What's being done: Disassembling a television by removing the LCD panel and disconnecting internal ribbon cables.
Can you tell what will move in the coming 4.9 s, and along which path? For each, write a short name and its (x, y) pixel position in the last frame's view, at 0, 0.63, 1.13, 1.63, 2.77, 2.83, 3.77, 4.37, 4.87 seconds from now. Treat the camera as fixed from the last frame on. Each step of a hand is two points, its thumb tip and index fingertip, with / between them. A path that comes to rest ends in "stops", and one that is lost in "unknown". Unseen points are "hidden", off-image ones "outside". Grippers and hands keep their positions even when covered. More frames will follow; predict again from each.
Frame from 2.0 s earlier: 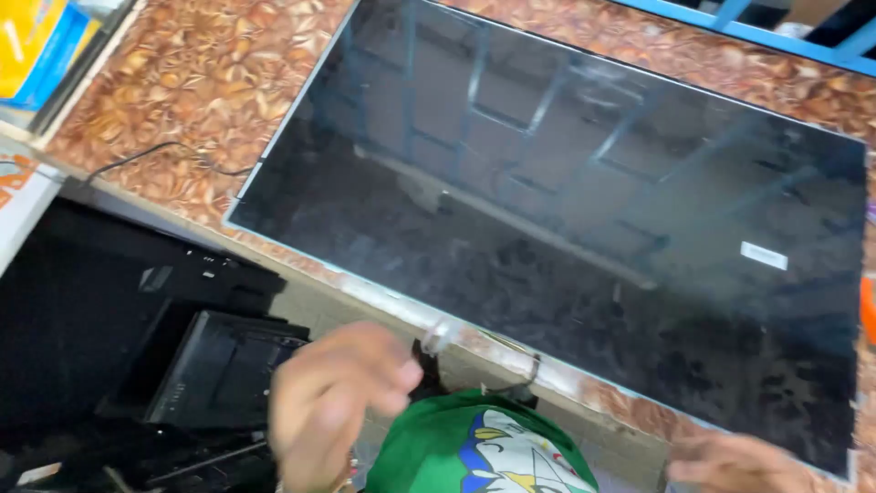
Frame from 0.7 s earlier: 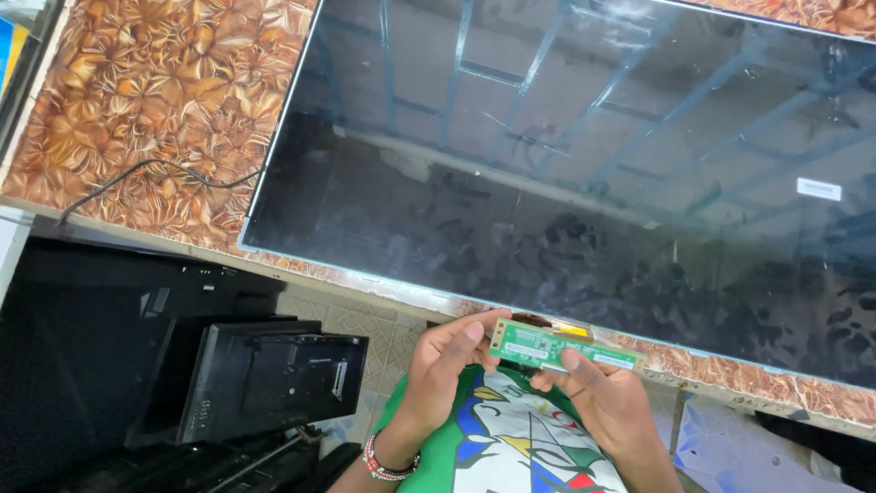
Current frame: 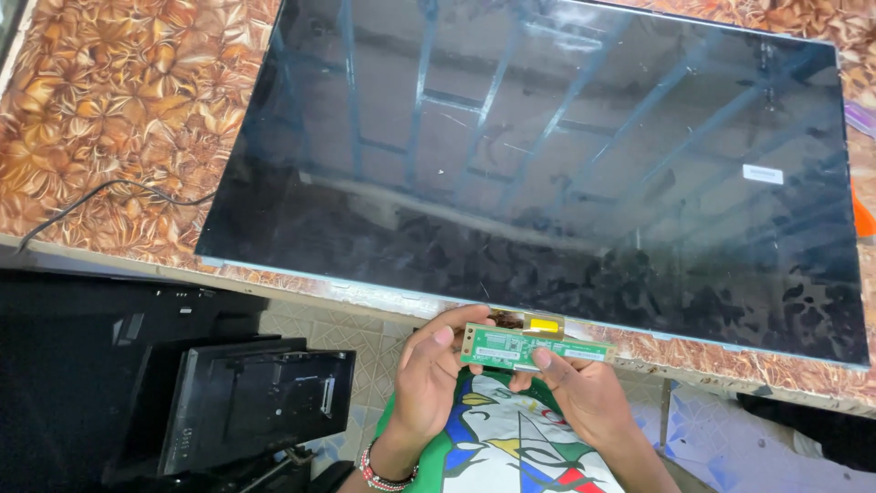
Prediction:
black LCD panel with attached green circuit board: (547, 171) (551, 128) (567, 127) outside hidden hidden outside outside outside
left hand: (448, 330)/(488, 312) (472, 304)/(508, 273) (466, 301)/(508, 263) (492, 26)/(586, 31) unknown
right hand: (539, 352)/(520, 380) (654, 350)/(729, 310) (732, 240)/(716, 226) outside unknown

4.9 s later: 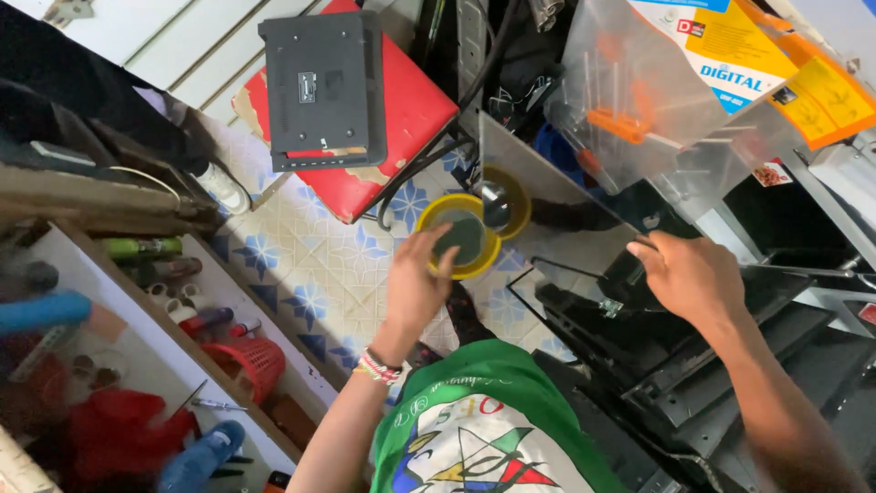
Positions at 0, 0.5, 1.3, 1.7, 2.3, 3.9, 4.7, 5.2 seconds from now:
black LCD panel with attached green circuit board: (575, 233) (571, 188) (566, 170) (569, 168) (544, 182) hidden hidden hidden
left hand: (455, 255)/(450, 228) (365, 416)/(366, 405) (331, 444)/(336, 443) (346, 434)/(350, 437) (376, 460)/(368, 448) outside outside outside
right hand: (634, 251)/(665, 271) (623, 191)/(642, 200) (616, 179)/(635, 195) (633, 175)/(645, 188) (527, 216)/(538, 207) outside outside outside

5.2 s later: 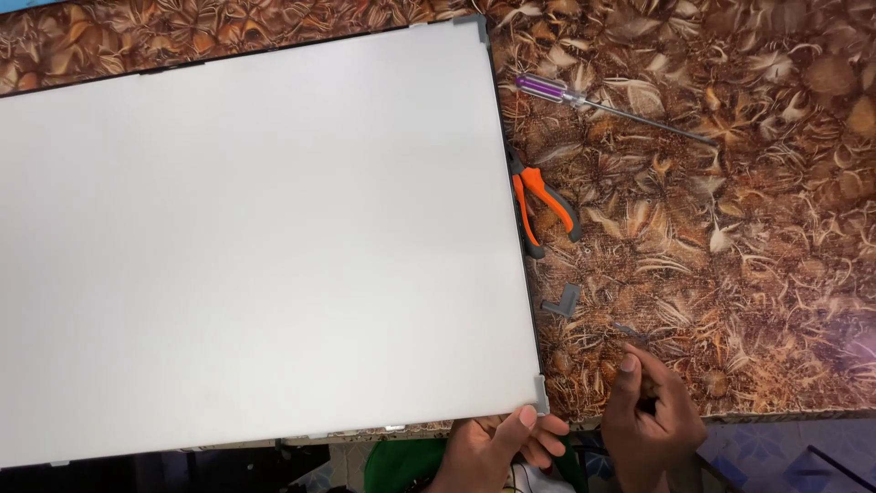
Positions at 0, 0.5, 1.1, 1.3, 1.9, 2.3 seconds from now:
left hand: (529, 405)/(561, 424) outside unknown
right hand: (625, 372)/(637, 352) (638, 444)/(647, 411) outside outside outside outside/(819, 488)

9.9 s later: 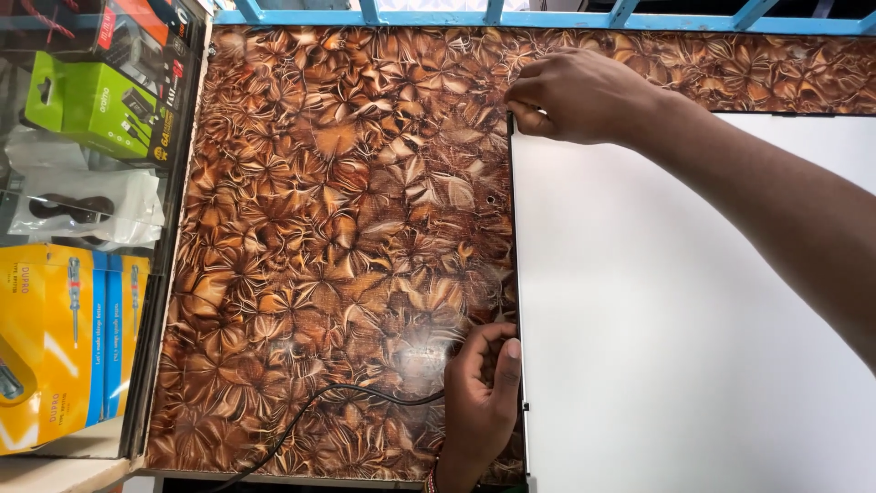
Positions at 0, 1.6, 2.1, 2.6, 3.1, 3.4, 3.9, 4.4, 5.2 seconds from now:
grey plastic corner bracket: (515, 110) outside outside outside outside outside hidden hidden hidden
left hand: (516, 345)/(522, 334) outside outside outside outside outside outside outside outside
right hand: (514, 107)/(512, 107) outside outside outside outside outside outside outside outside

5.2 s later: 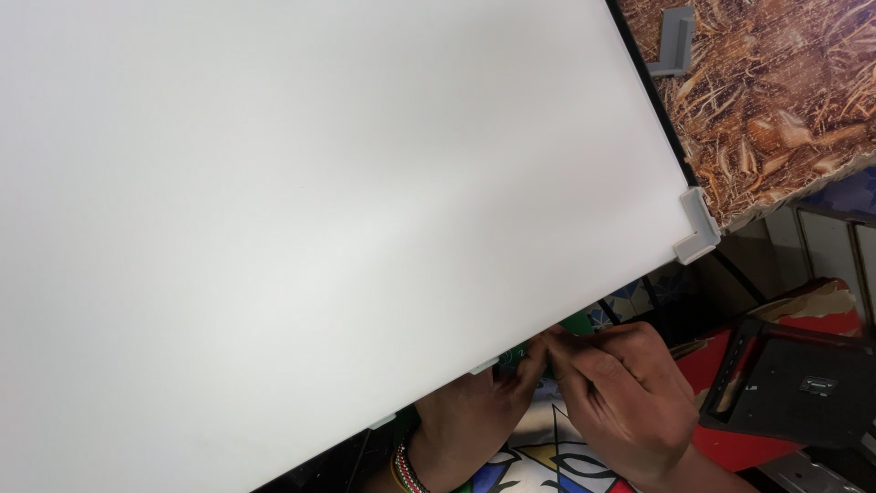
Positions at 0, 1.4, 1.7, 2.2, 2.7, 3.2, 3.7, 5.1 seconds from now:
left hand: (541, 333)/(512, 315) (539, 332)/(503, 324) (541, 326)/(504, 320) (546, 329)/(508, 314) (548, 323)/(507, 308) (547, 327)/(522, 310) (553, 327)/(512, 313) (540, 351)/(532, 327)
right hand: (549, 349)/(555, 342) (564, 342)/(561, 351) (559, 345)/(561, 348) (568, 346)/(569, 348) (575, 348)/(568, 338) (577, 348)/(572, 334) (579, 351)/(574, 334) (611, 351)/(619, 341)

